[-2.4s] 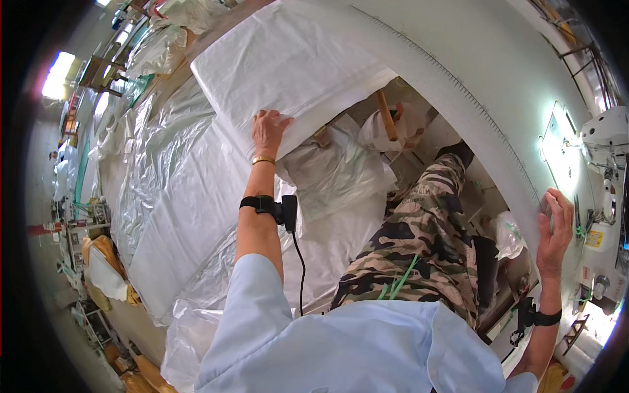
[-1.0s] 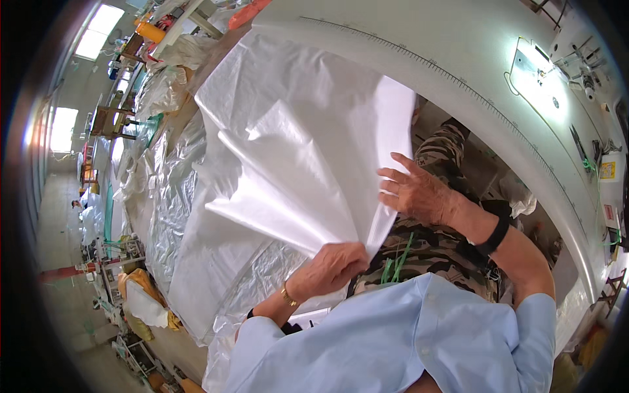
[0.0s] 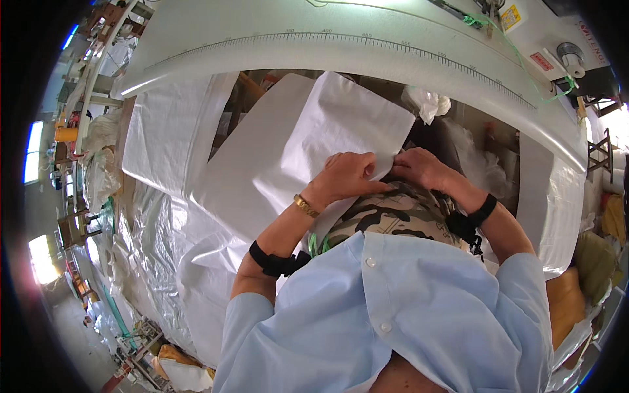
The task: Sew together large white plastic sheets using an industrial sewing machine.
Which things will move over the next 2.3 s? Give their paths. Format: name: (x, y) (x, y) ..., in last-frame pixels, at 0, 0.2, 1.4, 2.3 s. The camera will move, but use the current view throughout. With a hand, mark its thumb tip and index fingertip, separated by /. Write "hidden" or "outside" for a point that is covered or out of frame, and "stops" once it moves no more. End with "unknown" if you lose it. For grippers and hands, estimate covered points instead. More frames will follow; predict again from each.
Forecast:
white woven plastic sheet: (290, 157) (290, 160) (325, 147) (323, 140)
left hand: (381, 187)/(362, 174) (374, 176)/(364, 172) (369, 181)/(361, 181) (373, 189)/(365, 189)
right hand: (391, 171)/(393, 169) (388, 163)/(380, 162) (399, 137)/(391, 141) (388, 129)/(382, 134)

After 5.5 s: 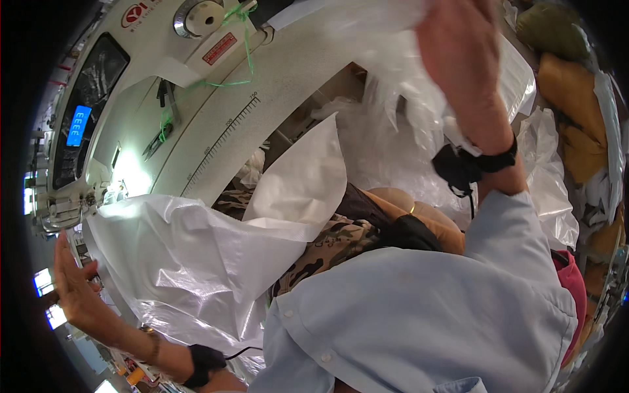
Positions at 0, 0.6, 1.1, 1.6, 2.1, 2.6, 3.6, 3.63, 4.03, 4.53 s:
clear thin plastic sheet: (398, 74) (260, 269) (231, 316) (200, 259) (141, 254) (142, 280) (204, 286) (204, 287) (216, 291) (203, 302)
right hand: outside (316, 137)/(278, 60) (375, 199)/(356, 178) (204, 178)/(173, 142) (185, 136)/(197, 110) (170, 164)/(154, 175) (245, 204)/(231, 209) (245, 203)/(231, 208) (266, 208)/(257, 212) (286, 207)/(281, 209)

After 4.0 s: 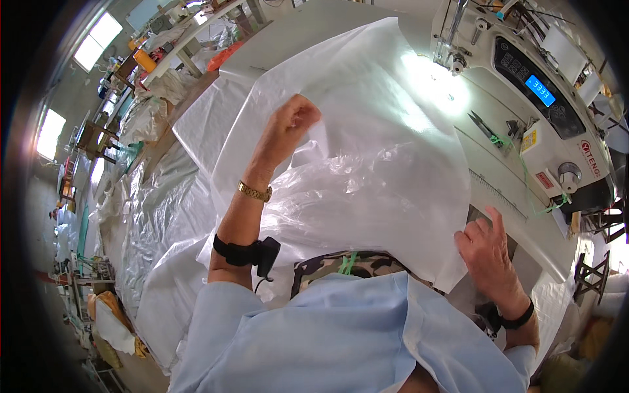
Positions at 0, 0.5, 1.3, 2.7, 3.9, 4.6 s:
clear thin plastic sheet: (354, 192) (347, 180) (370, 187) (359, 192) (372, 198) (361, 195)
left hand: (318, 118)/(314, 112) (322, 119)/(319, 122) (371, 121)/(357, 95) (364, 123)/(361, 125) (377, 121)/(381, 124) (354, 108)/(359, 114)
right hand: (469, 245)/(465, 238) (469, 258)/(466, 254) (372, 115)/(377, 133) (384, 125)/(380, 135) (397, 129)/(394, 139) (397, 136)/(390, 141)

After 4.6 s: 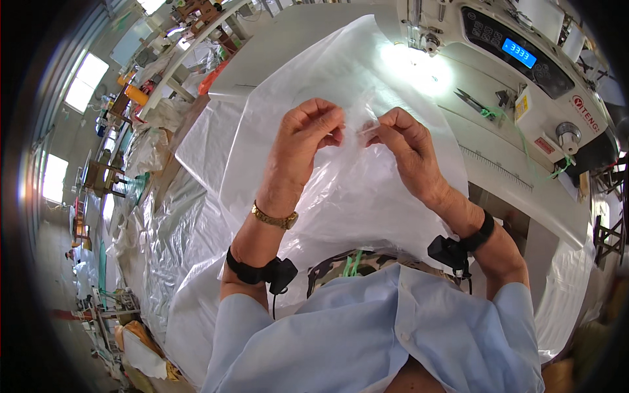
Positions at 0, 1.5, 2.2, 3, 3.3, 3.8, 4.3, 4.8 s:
white woven plastic sheet: (329, 187) (329, 187) (329, 187) (314, 147) (316, 147) (332, 137) (417, 160) (432, 177)
clear thin plastic sheet: (354, 192) (324, 133) (378, 158) (374, 200) (376, 203) (387, 201) (397, 198) (401, 185)
left hand: (332, 108)/(339, 114) outside (358, 44)/(351, 47) (414, 81)/(412, 76) (414, 94)/(409, 90) (415, 93)/(411, 90) (417, 82)/(409, 84) (421, 78)/(415, 79)
right hand: (378, 127)/(374, 134) (374, 163)/(374, 145) (415, 136)/(416, 121) (415, 252)/(413, 249) (417, 254)/(418, 248) (407, 148)/(397, 128) (436, 245)/(424, 230) (437, 113)/(445, 109)

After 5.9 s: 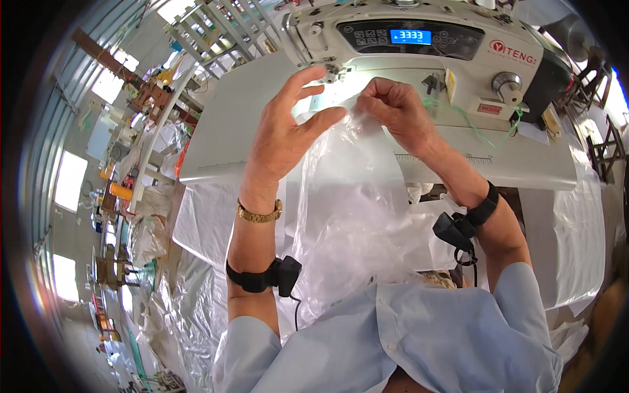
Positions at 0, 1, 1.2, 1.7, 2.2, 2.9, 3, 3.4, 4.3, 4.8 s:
white woven plastic sheet: (364, 201) (364, 201) (364, 201) (341, 229) (323, 229) (311, 227) (313, 225) (320, 205) (317, 212) (319, 201)
clear thin plastic sheet: (349, 211) (334, 202) (338, 202) (345, 209) (337, 213) (334, 220) (336, 218) (356, 201) (351, 212) (352, 211)
left hand: (343, 105)/(327, 86) (310, 80)/(306, 94) (314, 80)/(316, 94) (327, 96)/(329, 106) (324, 97)/(321, 116) (324, 104)/(324, 118) (327, 107)/(319, 118) (341, 107)/(333, 114) (338, 138)/(337, 113) (336, 140)/(334, 115)
right hand: (358, 101)/(359, 112) (367, 150)/(375, 150) (374, 157)/(385, 146) (334, 126)/(343, 141) (342, 120)/(355, 130) (348, 147)/(334, 122) (352, 148)/(344, 133) (353, 112)/(349, 108) (340, 119)/(344, 114) (341, 124)/(340, 112)

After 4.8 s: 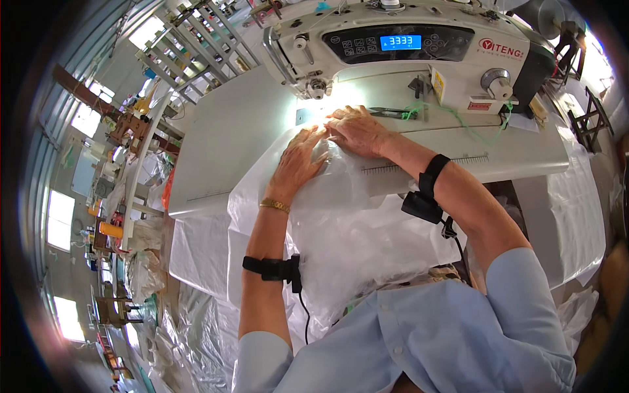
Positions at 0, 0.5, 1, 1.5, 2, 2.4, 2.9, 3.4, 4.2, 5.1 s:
white woven plastic sheet: (319, 221) (325, 215) (319, 219) (317, 222) (312, 235) (316, 230) (318, 230) (324, 229) (325, 247) (308, 245)
clear thin plastic sheet: (354, 226) (351, 222) (346, 226) (337, 227) (333, 230) (339, 229) (337, 227) (341, 232) (352, 234) (302, 267)
left hand: (328, 155)/(323, 129) (325, 149)/(323, 125) (322, 142)/(320, 124) (316, 138)/(315, 122) (313, 147)/(310, 129) (309, 149)/(304, 131) (317, 153)/(307, 137) (312, 158)/(309, 138) (314, 165)/(302, 140) (227, 296)/(218, 286)
right hand: (331, 138)/(328, 125) (332, 132)/(332, 127) (332, 133)/(332, 128) (325, 135)/(325, 132) (321, 140)/(316, 134) (339, 153)/(330, 144) (366, 206)/(354, 180) (375, 217)/(359, 188) (372, 183)/(362, 159) (375, 317)/(370, 312)

